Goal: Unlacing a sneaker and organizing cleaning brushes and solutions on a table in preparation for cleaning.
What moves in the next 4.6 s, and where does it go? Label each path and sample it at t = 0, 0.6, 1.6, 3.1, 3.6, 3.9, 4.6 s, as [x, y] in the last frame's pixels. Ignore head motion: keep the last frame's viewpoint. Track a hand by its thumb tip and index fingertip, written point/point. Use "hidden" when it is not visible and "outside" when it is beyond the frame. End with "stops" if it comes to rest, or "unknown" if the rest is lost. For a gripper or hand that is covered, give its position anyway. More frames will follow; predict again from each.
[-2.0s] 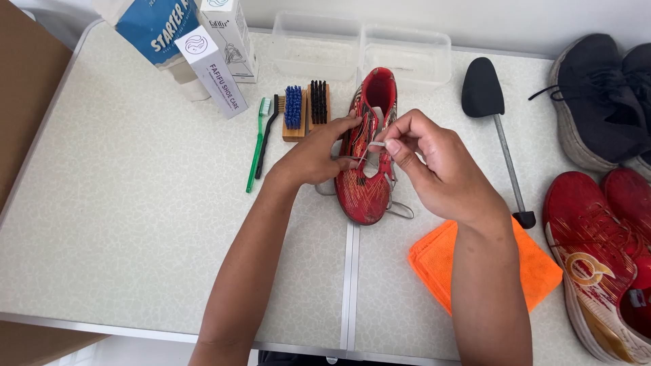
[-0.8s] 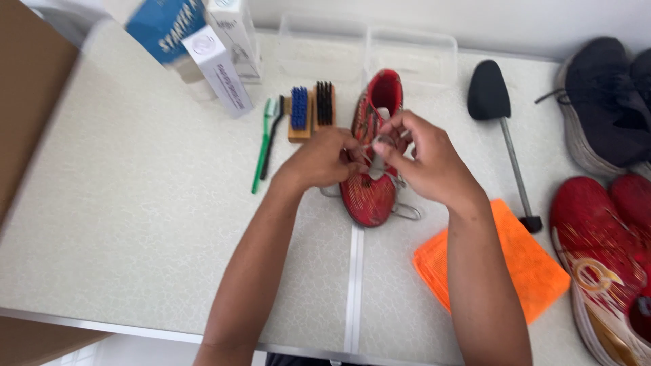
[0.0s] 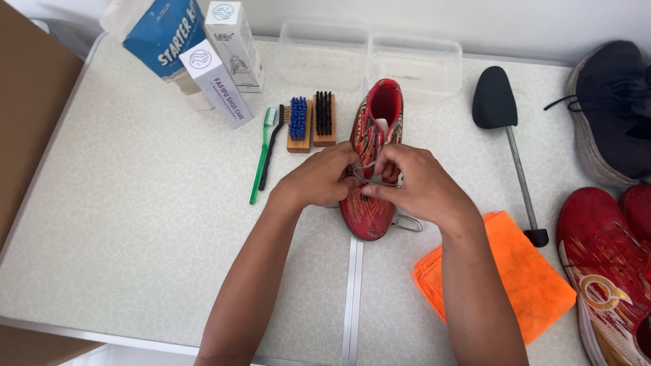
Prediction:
gray shoelace: [368, 177] [373, 165] [369, 168] [369, 166] [367, 168] [376, 166] [382, 181]
left hand: [357, 182]/[359, 176] [356, 172]/[359, 169] [352, 186]/[359, 166] [365, 189]/[379, 145] [364, 192]/[378, 145] [376, 189]/[374, 164] [366, 197]/[390, 166]
right hand: [369, 191]/[378, 175] [367, 194]/[363, 184] [370, 181]/[368, 179] [361, 177]/[370, 176] [365, 167]/[383, 168] [385, 149]/[390, 141] [384, 200]/[390, 195]

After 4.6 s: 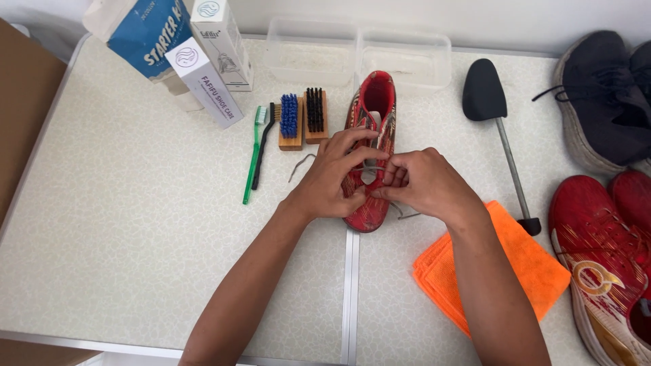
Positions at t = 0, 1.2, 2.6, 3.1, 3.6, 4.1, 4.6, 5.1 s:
red patterned sneaker with white tongue: [370, 153] [369, 154] [384, 163] [388, 163] stops
gray shoelace: [377, 175] [390, 180] [390, 185] [429, 181] [381, 182] [398, 179] [394, 179] [401, 173]
left hand: [362, 192]/[384, 159] [391, 196]/[394, 156] [380, 213]/[394, 142] [382, 213]/[397, 137] [380, 214]/[395, 143] [382, 213]/[395, 138] [379, 204]/[390, 135] [376, 205]/[364, 184]
right hand: [379, 194]/[385, 189] [398, 184]/[394, 193] [380, 177]/[381, 183] [476, 106]/[504, 97] [383, 185]/[382, 189] [406, 168]/[407, 171] [394, 174]/[394, 160] [387, 189]/[384, 193]

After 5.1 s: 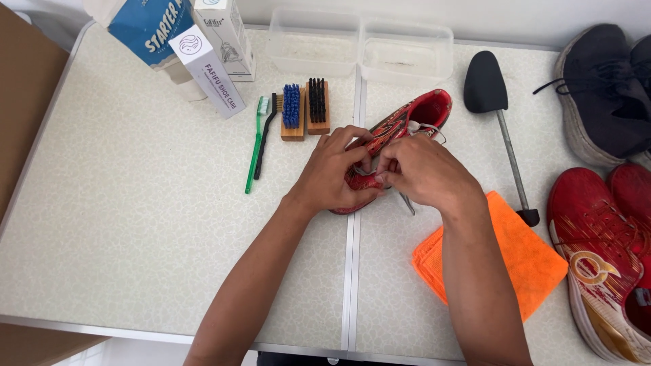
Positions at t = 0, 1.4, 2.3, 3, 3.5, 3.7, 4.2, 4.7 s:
gray shoelace: [401, 163] [410, 144] [400, 161] [420, 141] [422, 136] [421, 135] [417, 131] [416, 138]
left hand: [376, 195]/[364, 174] [379, 192]/[374, 164] [357, 173]/[363, 170] [376, 185]/[381, 168] [376, 198]/[380, 160] [375, 201]/[381, 160] [380, 185]/[383, 161] [382, 184]/[382, 166]
right hand: [387, 179]/[384, 182] [382, 177]/[379, 181] [383, 170]/[380, 158] [450, 105]/[482, 87] [371, 183]/[385, 191] [373, 181]/[386, 192] [389, 173]/[391, 177] [391, 175]/[388, 177]

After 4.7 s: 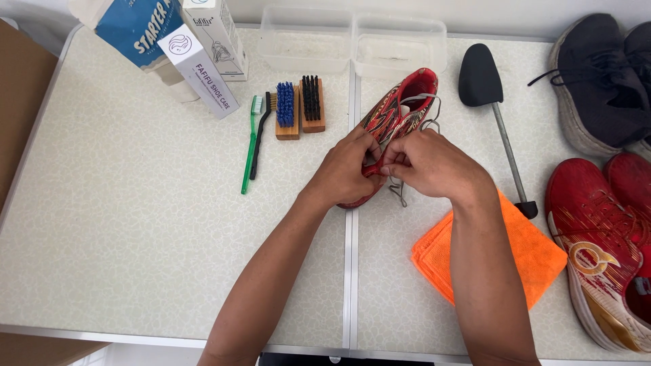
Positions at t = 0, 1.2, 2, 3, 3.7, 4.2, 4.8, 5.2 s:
red patterned sneaker with white tongue: [390, 137] [389, 135] [405, 145] [376, 141] stops
gray shoelace: [412, 132] [405, 146] [425, 189] [425, 189] [405, 161] [397, 184] [459, 169] [416, 120]
left hand: [380, 179]/[379, 161] [378, 180]/[379, 159] [369, 186]/[374, 172] [338, 166]/[336, 151] [397, 161]/[395, 189] [397, 121]/[439, 100] [343, 76]/[309, 119] [416, 120]/[437, 114]
right hand: [388, 170]/[386, 172] [401, 160]/[402, 160] [426, 120]/[426, 114] [434, 142]/[441, 97] [523, 69]/[524, 57] [457, 148]/[359, 136] [484, 131]/[466, 169] [426, 102]/[435, 138]

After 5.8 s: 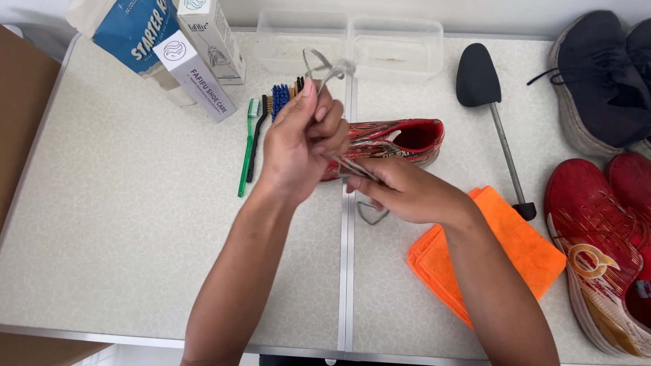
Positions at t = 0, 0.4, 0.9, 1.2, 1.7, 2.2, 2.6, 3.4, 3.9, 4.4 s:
red patterned sneaker with white tongue: [366, 148] [366, 148] [366, 148] [362, 141] [363, 158] [356, 158] [353, 155] [352, 156] [355, 159] [362, 157]
gray shoelace: [341, 147] [342, 61] [369, 99] [367, 101] [366, 109] [360, 107] stops
left hand: [306, 82]/[317, 116] [306, 31]/[327, 65] [378, 112]/[364, 114] [386, 156]/[386, 126] [374, 183]/[380, 141] [377, 183]/[373, 162] [378, 183]/[364, 135] [381, 184]/[362, 137] [383, 174]/[371, 141] [344, 162]/[356, 112]
right hand: [351, 181]/[357, 198] [449, 49]/[447, 45] [389, 95]/[383, 90] [406, 141]/[406, 127] [429, 88]/[424, 77] [386, 154]/[396, 138] [391, 161]/[390, 142] [382, 134]/[393, 106] [382, 116]/[386, 107] [377, 163]/[374, 153]

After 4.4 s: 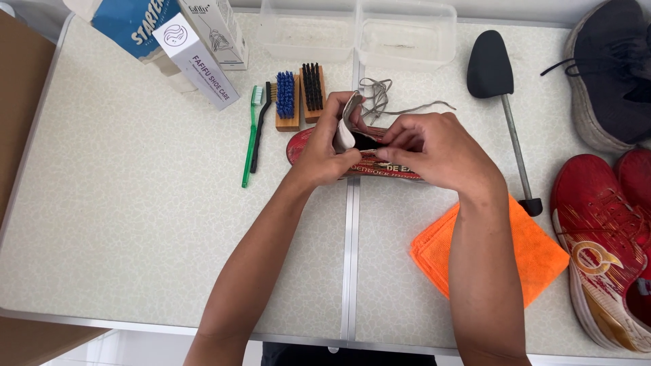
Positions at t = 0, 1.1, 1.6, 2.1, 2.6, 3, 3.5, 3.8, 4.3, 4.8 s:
red patterned sneaker with white tongue: [370, 154] [386, 163] [388, 168] [400, 175] [390, 118] [370, 91] [357, 125] [380, 164] [375, 178] [362, 181]
left hand: [350, 155]/[363, 103] [385, 197]/[386, 102] [386, 204]/[380, 147] [373, 183]/[384, 167] [341, 149]/[360, 146] [379, 165]/[374, 154] [321, 157]/[389, 126] [340, 150]/[398, 164] [348, 154]/[380, 169] [353, 152]/[377, 172]
right hand: [384, 157]/[381, 146] [380, 132]/[398, 96] [400, 142]/[408, 114] [449, 144]/[464, 75] [482, 113]/[460, 114] [465, 93]/[456, 96] [426, 113]/[424, 113] [498, 58]/[500, 67] [349, 45]/[365, 41] [394, 115]/[407, 128]

